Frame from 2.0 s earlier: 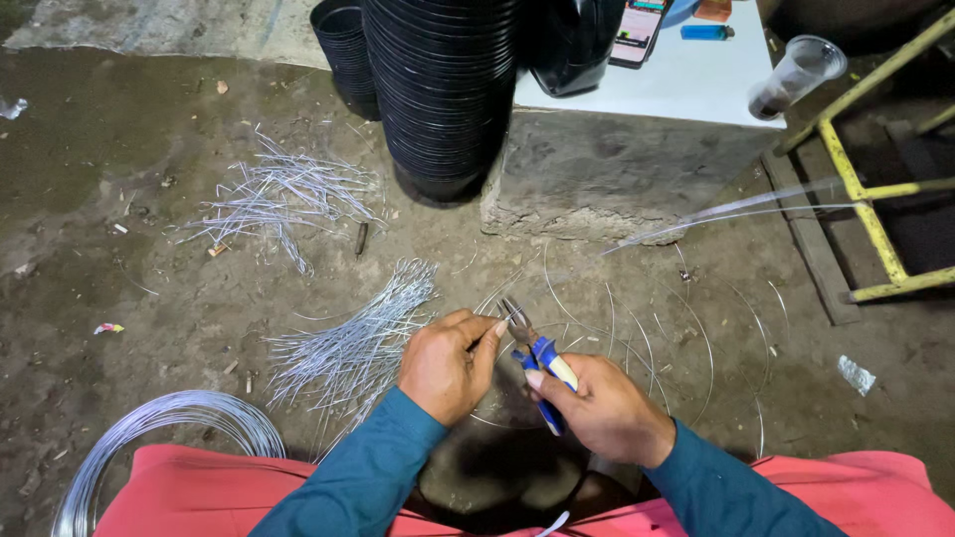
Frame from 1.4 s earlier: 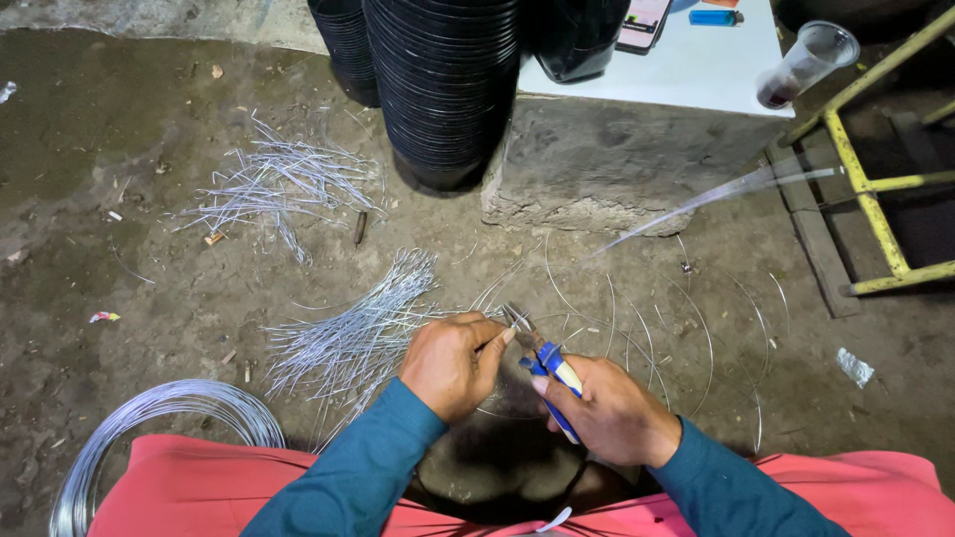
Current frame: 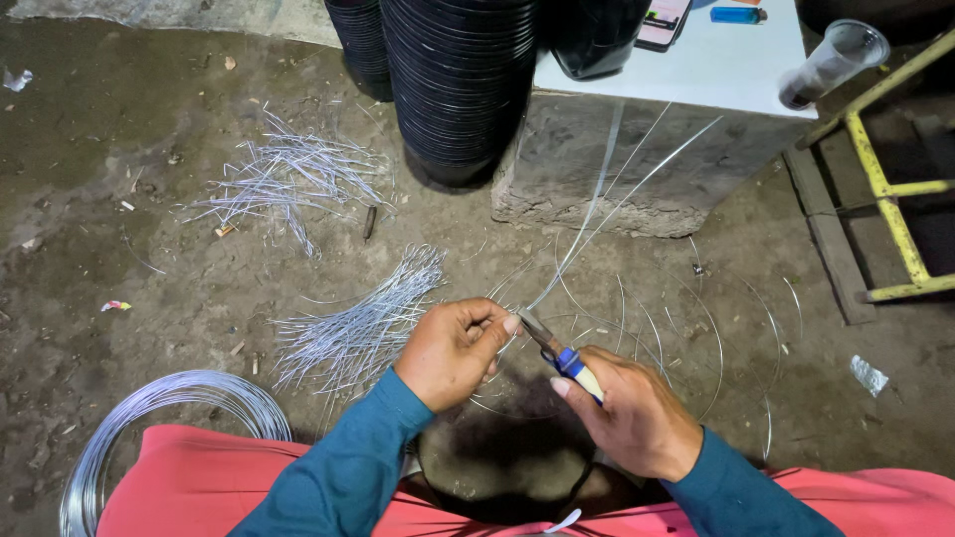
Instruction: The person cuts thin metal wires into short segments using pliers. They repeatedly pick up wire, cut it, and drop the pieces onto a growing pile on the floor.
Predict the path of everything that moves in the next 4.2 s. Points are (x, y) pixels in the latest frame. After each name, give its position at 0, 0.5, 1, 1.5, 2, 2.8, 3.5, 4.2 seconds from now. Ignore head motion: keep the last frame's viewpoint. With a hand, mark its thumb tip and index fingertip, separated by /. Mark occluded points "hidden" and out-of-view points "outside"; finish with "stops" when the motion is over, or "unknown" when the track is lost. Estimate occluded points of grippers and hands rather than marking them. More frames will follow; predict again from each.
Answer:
looped bundle of thin wires: (555, 282) (556, 282) (556, 283) (536, 296) (530, 300) stops
left hand: (516, 326)/(516, 335) (514, 332)/(509, 303) (506, 336)/(512, 311) (511, 326)/(506, 326) (510, 326)/(517, 323) (504, 318)/(519, 326) (501, 320)/(514, 326) (496, 320)/(511, 325)
right hand: (559, 385)/(575, 381) (556, 379)/(565, 372) (554, 389)/(557, 380) (548, 388)/(551, 366) (552, 393)/(546, 378) (546, 387)/(544, 364) (545, 386)/(547, 369) (541, 379)/(550, 376)

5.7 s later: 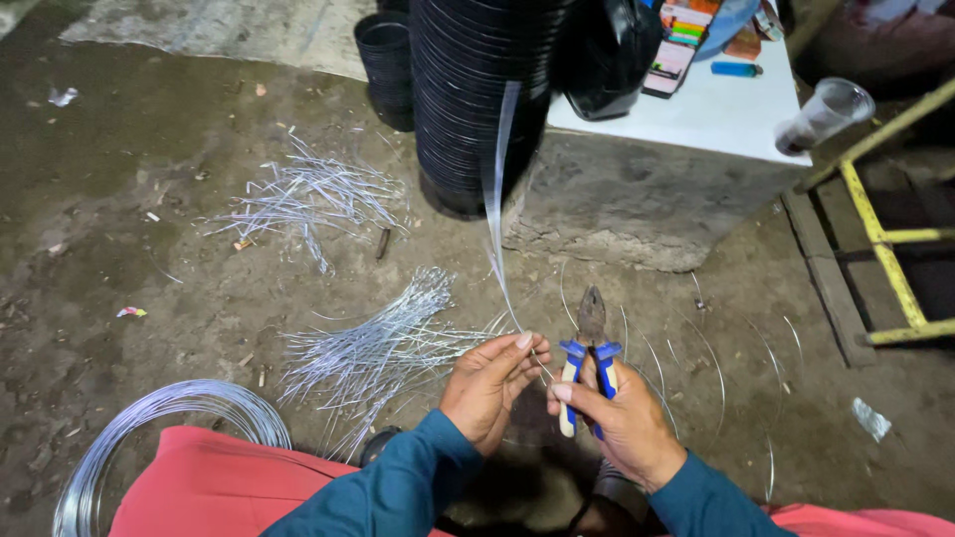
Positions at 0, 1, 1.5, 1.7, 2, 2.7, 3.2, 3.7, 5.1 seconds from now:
pliers with blue and cream handles: (591, 352) (566, 385) (571, 356) (567, 351) (568, 353) (566, 349) (563, 351) (565, 370) hidden
looped bundle of thin wires: (510, 310) (398, 240) (481, 276) (513, 306) (517, 313) (517, 320) (516, 319) (511, 340) (181, 240)
left hand: (523, 343)/(537, 341) (360, 228)/(374, 217) (473, 280)/(478, 279) (509, 310)/(512, 308) (515, 322)/(517, 323) (516, 330)/(521, 331) (515, 328)/(518, 328) (514, 336)/(517, 335) (464, 428)/(467, 415)
right hand: (560, 387)/(591, 393) (543, 426)/(565, 422) (559, 375)/(569, 365) (563, 372)/(569, 360) (562, 372)/(567, 361) (565, 370)/(576, 360) (560, 372)/(576, 362) (567, 394)/(563, 408) (585, 475)/(593, 470)

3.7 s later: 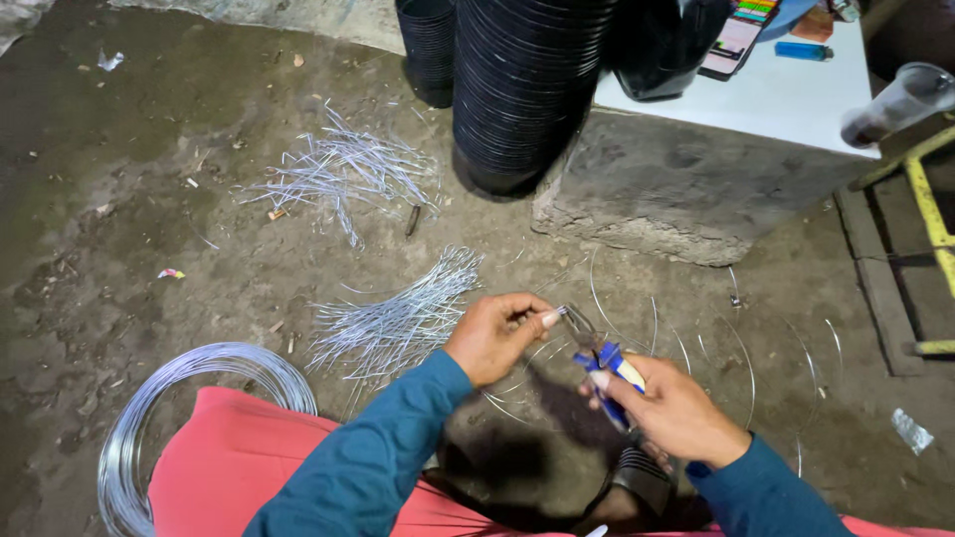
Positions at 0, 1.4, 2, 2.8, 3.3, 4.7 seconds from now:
pliers with blue and cream handles: (600, 358) hidden (604, 473) stops
looped bundle of thin wires: (543, 324) (213, 207) stops
looped bundle of thin wires: hidden hidden hidden hidden (545, 305) (605, 313)
left hand: (554, 319)/(556, 319) (489, 407)/(492, 394) (513, 388)/(512, 382) (510, 344)/(517, 338) (509, 335)/(514, 332) (606, 306)/(614, 303)
right hand: (604, 383)/(597, 397) (608, 464)/(616, 459) (570, 408)/(573, 402) (597, 345)/(589, 336) (580, 324)/(577, 321) (611, 329)/(609, 328)

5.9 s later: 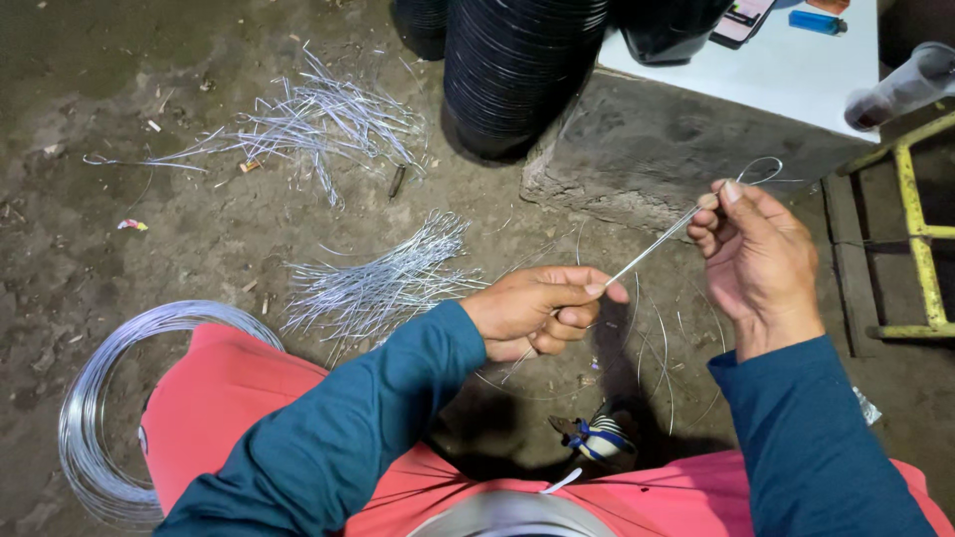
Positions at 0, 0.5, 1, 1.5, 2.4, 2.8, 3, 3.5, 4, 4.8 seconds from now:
looped bundle of thin wires: (646, 254) (632, 253) (560, 225) (556, 223) (643, 265) (649, 273) (644, 276) (600, 285) (617, 287) (622, 294)
left hand: (597, 292)/(620, 301) (597, 282)/(625, 283) (556, 248)/(573, 239) (552, 240)/(570, 236) (586, 301)/(599, 314) (577, 313)/(589, 327) (571, 310)/(582, 329) (619, 294)/(617, 284) (608, 305)/(629, 280) (622, 303)/(633, 284)
right hand: (735, 189)/(724, 189) (734, 188)/(722, 190) (568, 343)/(578, 307) (532, 359)/(548, 335) (742, 230)/(722, 196) (768, 232)/(744, 217) (764, 239)/(742, 230) (639, 274)/(625, 272) (634, 288)/(627, 287) (659, 295)/(644, 295)

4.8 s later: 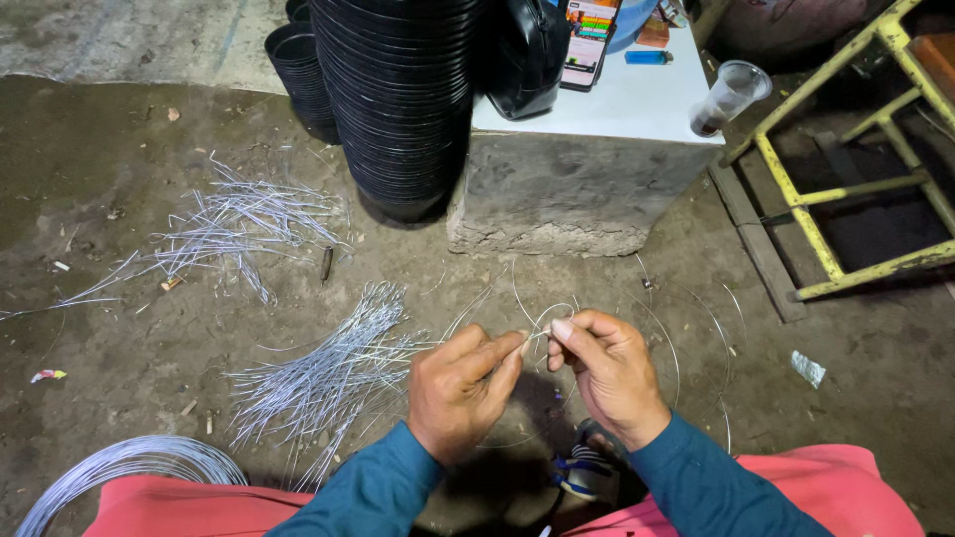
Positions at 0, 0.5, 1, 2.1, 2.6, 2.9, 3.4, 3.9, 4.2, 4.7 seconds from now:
looped bundle of thin wires: (525, 340) (522, 340) (519, 342) (521, 361) (516, 356) (515, 351) (533, 384) (507, 344) (522, 371) (506, 355)
left hand: (518, 352)/(522, 333) (513, 353)/(518, 335) (516, 352)/(522, 343) (514, 370)/(518, 356) (510, 363)/(511, 349) (509, 357)/(510, 345) (522, 395)/(529, 384) (496, 356)/(501, 338) (511, 382)/(518, 368) (496, 362)/(500, 349)
right hand: (564, 330)/(552, 333) (573, 328)/(544, 328) (560, 338)/(548, 330) (544, 363)/(544, 352) (538, 372)/(530, 370) (536, 373)/(531, 362) (552, 365)/(547, 364) (527, 363)/(520, 356) (545, 363)/(545, 356) (527, 371)/(516, 371)

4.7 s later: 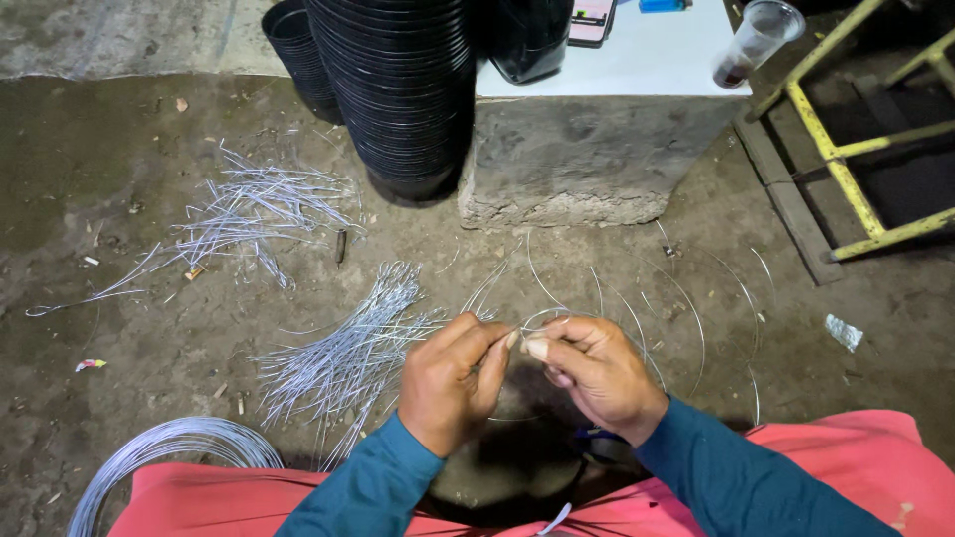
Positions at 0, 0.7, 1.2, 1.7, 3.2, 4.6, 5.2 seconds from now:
looped bundle of thin wires: (518, 333) (536, 358) (523, 358) (523, 343) (541, 367) (540, 371) (535, 372)
left hand: (506, 341)/(510, 327) (525, 372)/(530, 356) (524, 366)/(527, 358) (509, 354)/(516, 339) (512, 397)/(531, 367) (512, 394)/(527, 373) (526, 383)/(517, 376)
right hand: (541, 348)/(530, 348) (548, 348)/(546, 349) (545, 349)/(541, 356) (542, 352)/(538, 363) (551, 351)/(551, 371) (555, 379)/(559, 385) (547, 374)/(554, 368)

